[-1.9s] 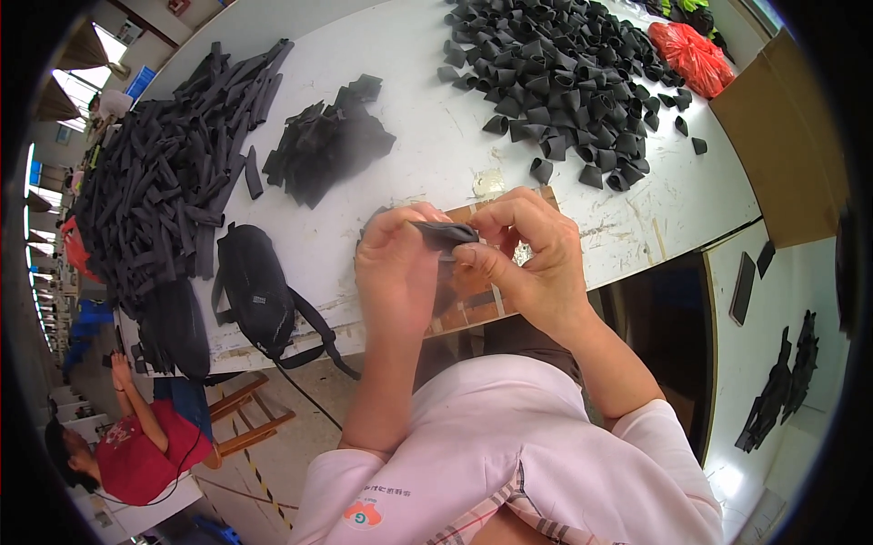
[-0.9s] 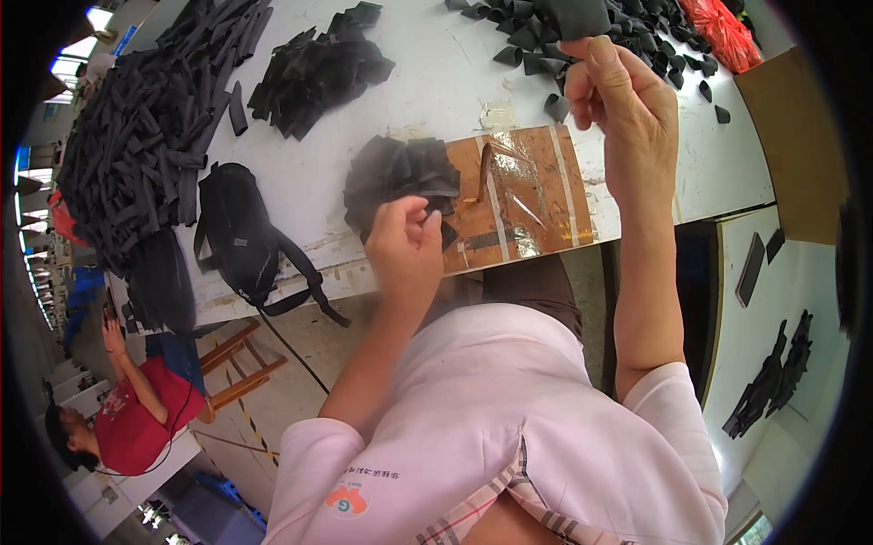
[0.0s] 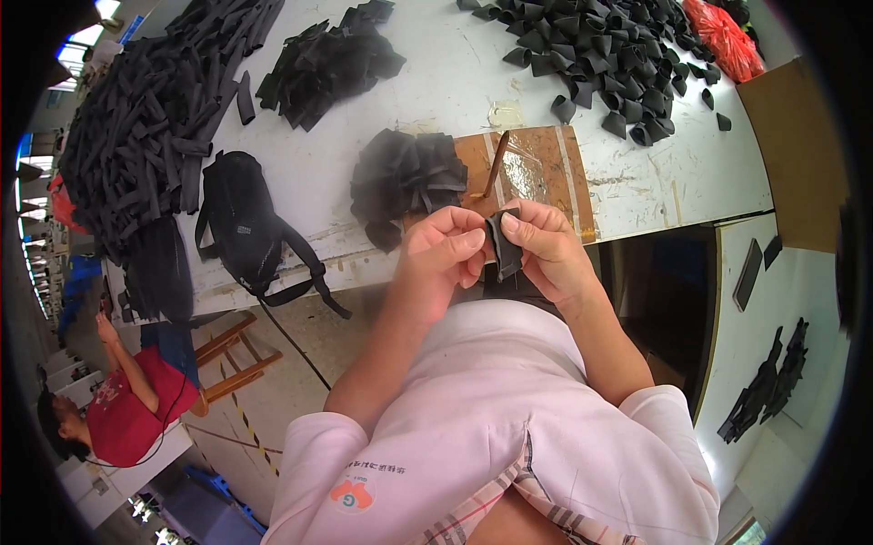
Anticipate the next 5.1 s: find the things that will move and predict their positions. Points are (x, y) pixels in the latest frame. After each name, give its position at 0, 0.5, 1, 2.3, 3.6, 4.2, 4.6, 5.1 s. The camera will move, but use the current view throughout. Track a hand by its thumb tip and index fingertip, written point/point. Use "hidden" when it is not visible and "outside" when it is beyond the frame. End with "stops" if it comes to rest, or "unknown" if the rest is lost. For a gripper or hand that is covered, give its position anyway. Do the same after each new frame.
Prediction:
small black fabric sleeve: (505, 244) (500, 248) (491, 252) (482, 160) (467, 147) (487, 153) (485, 156) (521, 213)
left hand: (475, 234)/(479, 224) (480, 243)/(480, 240) (475, 247)/(474, 243) (446, 157)/(458, 130) (420, 130)/(434, 130) (472, 159)/(473, 145) (467, 163)/(466, 145) (502, 242)/(508, 208)
right hand: (507, 216)/(500, 224) (495, 231)/(493, 239) (488, 232)/(492, 244) (507, 118)/(507, 162) (490, 174)/(509, 143) (499, 168)/(512, 160) (494, 167)/(510, 165) (527, 219)/(536, 237)

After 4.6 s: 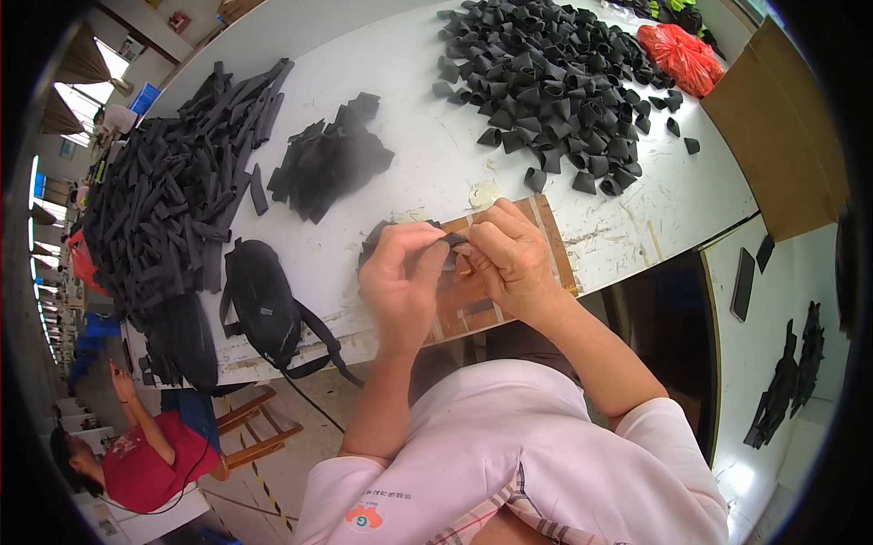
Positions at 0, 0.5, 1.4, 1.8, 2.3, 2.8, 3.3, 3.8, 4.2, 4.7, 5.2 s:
small black fabric sleeve: (454, 241) (486, 284) hidden hidden hidden hidden hidden hidden hidden hidden hidden
small black fabric sleeve: hidden hidden (403, 326) (477, 325) (468, 309) (467, 297) (474, 292) (464, 247) (458, 247) stops
left hand: (441, 249)/(438, 234) (471, 311)/(473, 283) (393, 322)/(386, 323) (448, 325)/(453, 309) (461, 315)/(461, 313) (455, 300)/(450, 285) (449, 287)/(451, 275) (439, 234)/(435, 210) (439, 245)/(442, 232) (432, 254)/(435, 235) (448, 250)/(446, 241)
right hand: (463, 249)/(475, 246) (492, 289)/(503, 302) (449, 330)/(457, 317) (477, 292)/(475, 300) (473, 310)/(478, 296) (479, 289)/(477, 282) (488, 266)/(486, 289) (467, 226)/(471, 243) (456, 272)/(466, 235) (474, 251)/(478, 246) (467, 254)/(471, 245)

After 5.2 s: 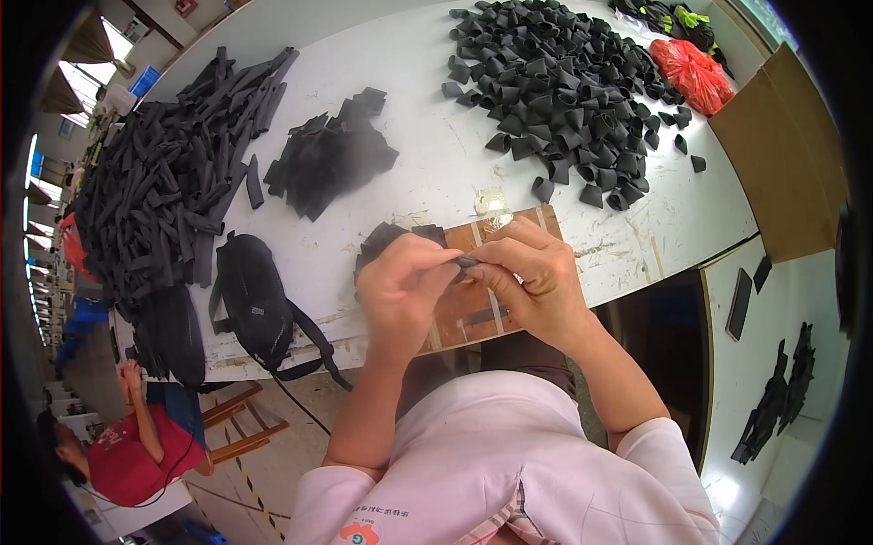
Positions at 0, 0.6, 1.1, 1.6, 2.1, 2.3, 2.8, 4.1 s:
small black fabric sleeve: (467, 262) (488, 252) (481, 259) (492, 260) hidden hidden hidden hidden
small black fabric sleeve: hidden hidden hidden hidden hidden hidden (504, 306) (475, 303)
left hand: (457, 265)/(456, 256) (462, 254)/(469, 238) (461, 254)/(452, 252) (477, 261)/(476, 247) (447, 288)/(446, 274) (441, 281)/(444, 277) (475, 326)/(472, 308) (460, 302)/(460, 280)
right hand: (477, 270)/(482, 261) (485, 270)/(489, 254) (484, 271)/(494, 268) (483, 271)/(491, 264) (530, 250)/(524, 263) (517, 289)/(514, 303) (498, 292)/(491, 291) (489, 292)/(487, 290)

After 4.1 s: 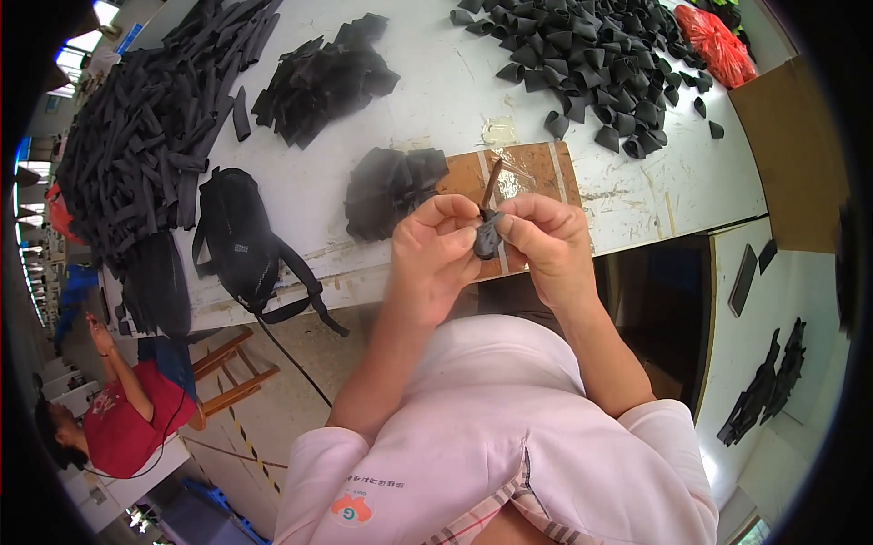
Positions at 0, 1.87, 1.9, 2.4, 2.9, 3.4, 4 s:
small black fabric sleeve: (487, 236) (464, 166) (462, 166) (585, 45) hidden hidden hidden
small black fabric sleeve: hidden hidden hidden hidden hidden (458, 233) (483, 230)
left hand: (471, 232)/(472, 207) (408, 158)/(424, 158) (409, 160)/(424, 160) (438, 163)/(438, 156) (426, 167)/(424, 163) (432, 223)/(449, 216) (461, 238)/(467, 236)
right hand: (503, 224)/(501, 222) (483, 195)/(500, 168) (487, 193)/(503, 170) (585, 91)/(557, 115) (528, 209)/(513, 237) (482, 259)/(472, 231) (499, 257)/(506, 243)

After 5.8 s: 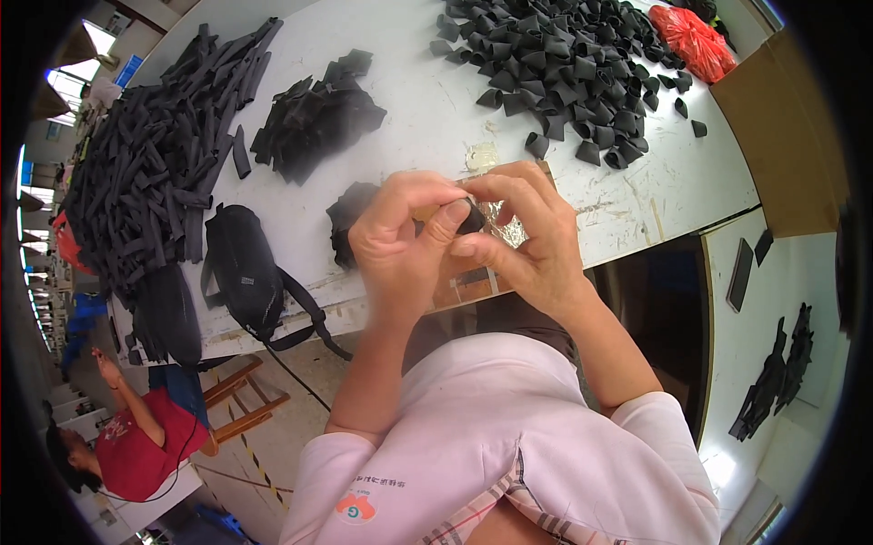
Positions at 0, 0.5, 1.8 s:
small black fabric sleeve: (469, 217) (443, 214) hidden
left hand: (457, 207)/(453, 193) (399, 217)/(408, 209) (439, 247)/(448, 242)
right hand: (460, 234)/(476, 193) (467, 217)/(477, 210) (467, 246)/(459, 251)

